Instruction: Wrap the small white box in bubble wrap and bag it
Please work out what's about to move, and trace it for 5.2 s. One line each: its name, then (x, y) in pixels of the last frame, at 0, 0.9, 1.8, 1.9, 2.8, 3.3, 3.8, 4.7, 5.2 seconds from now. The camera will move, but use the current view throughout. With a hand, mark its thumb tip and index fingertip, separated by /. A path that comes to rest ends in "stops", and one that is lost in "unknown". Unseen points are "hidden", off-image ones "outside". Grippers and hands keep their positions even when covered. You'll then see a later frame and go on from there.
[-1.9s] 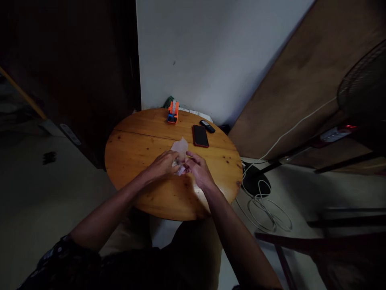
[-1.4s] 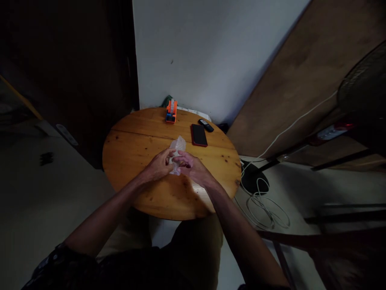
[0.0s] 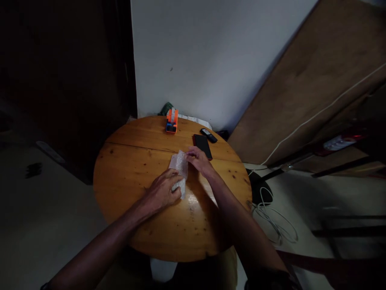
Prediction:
bubble wrap sheet: (179, 170) (179, 171) (176, 168) (175, 168) (172, 188) (172, 189) (172, 179) stops
left hand: (177, 188)/(185, 182) (176, 188)/(185, 181) (174, 187)/(181, 178) (175, 186)/(179, 177) (173, 187)/(173, 179) (170, 193)/(175, 179) (172, 181)/(171, 179) (169, 175)/(166, 157) (171, 176)/(167, 157)
right hand: (185, 157)/(186, 150) (179, 159)/(182, 159) (175, 155)/(179, 155) (175, 157)/(180, 157) (175, 196)/(172, 194) (176, 197)/(173, 196) (172, 187)/(172, 170) (169, 178)/(177, 157) (174, 173)/(177, 160)

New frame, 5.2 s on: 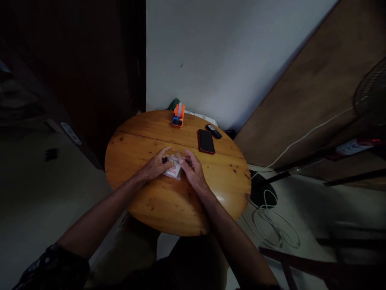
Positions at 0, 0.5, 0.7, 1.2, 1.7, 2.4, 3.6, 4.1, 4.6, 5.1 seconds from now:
left hand: (175, 164)/(172, 147) (174, 165)/(173, 148) (174, 164)/(173, 148) (174, 161)/(173, 150) (171, 164)/(172, 149) (172, 161)/(172, 153) (171, 161)/(172, 157) (171, 161)/(173, 157) (171, 160)/(172, 151) (172, 163)/(175, 151)
right hand: (178, 161)/(181, 150) (176, 153)/(178, 149) (177, 154)/(180, 146) (177, 158)/(177, 147) (176, 161)/(172, 151) (177, 161)/(172, 157) (185, 163)/(181, 158) (176, 172)/(177, 151) (178, 171)/(179, 151) (179, 170)/(174, 162)

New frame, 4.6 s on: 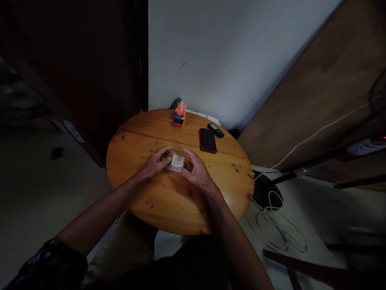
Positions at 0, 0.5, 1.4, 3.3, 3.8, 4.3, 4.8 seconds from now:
left hand: (171, 158)/(173, 150) (173, 162)/(175, 149) (168, 155)/(168, 153) (178, 166)/(181, 154) (168, 168)/(179, 154) (170, 159)/(174, 146) (174, 162)/(172, 154)
right hand: (179, 169)/(180, 149) (179, 168)/(174, 161) (182, 162)/(182, 158) (193, 130)/(192, 133) (175, 160)/(182, 157) (196, 153)/(197, 154) (196, 153)/(196, 153)

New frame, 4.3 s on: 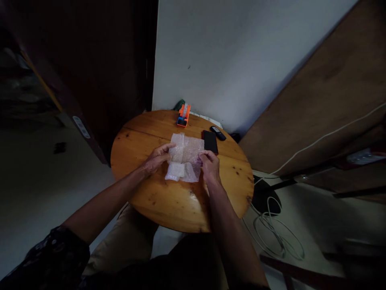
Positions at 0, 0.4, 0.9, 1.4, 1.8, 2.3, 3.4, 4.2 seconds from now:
bubble wrap sheet: (185, 159) (184, 159) (184, 159) (183, 157) (182, 158) (181, 159) (175, 168) (174, 168)
left hand: (173, 158)/(177, 145) (177, 161)/(175, 153) (166, 153)/(168, 151) (161, 150)/(162, 143) (169, 154)/(177, 146) (168, 185)/(171, 185) (180, 194)/(180, 191) (179, 196)/(180, 192)

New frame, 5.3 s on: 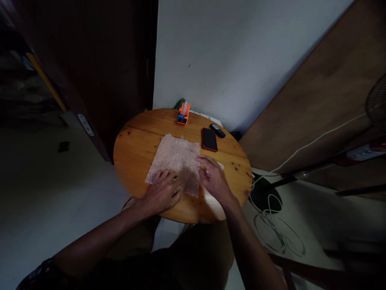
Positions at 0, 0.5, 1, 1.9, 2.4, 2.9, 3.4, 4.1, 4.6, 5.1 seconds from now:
small white box with red logo: (220, 168) (220, 168) (220, 168) (218, 169) (216, 169) (174, 166) (187, 160) (181, 163) stops
left hand: (179, 191)/(183, 185) (176, 175)/(181, 167) (176, 174)/(176, 159) (187, 191)/(188, 176) (187, 191)/(192, 176) unknown
right hand: (200, 167)/(193, 159) (182, 164)/(179, 156) (183, 163)/(184, 155) (199, 163)/(196, 152) (213, 172)/(216, 160) (174, 165)/(175, 159) (187, 159)/(188, 157) (181, 170)/(183, 159) stops

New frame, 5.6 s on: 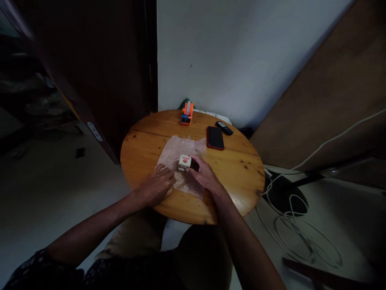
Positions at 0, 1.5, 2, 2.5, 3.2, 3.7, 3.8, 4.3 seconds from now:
bubble wrap sheet: (182, 165) (184, 156) (184, 157) (186, 156) (185, 154) stops
left hand: (170, 185)/(172, 188) (182, 160)/(180, 160) (181, 161)/(180, 159) (182, 161)/(183, 159) (181, 160)/(183, 157) (162, 159)/(163, 155) (162, 159)/(161, 155) (167, 158)/(167, 158)
right hand: (185, 169)/(185, 157) (192, 161)/(190, 163) (192, 162)/(193, 166) (194, 161)/(196, 156) (182, 168)/(179, 163) stops

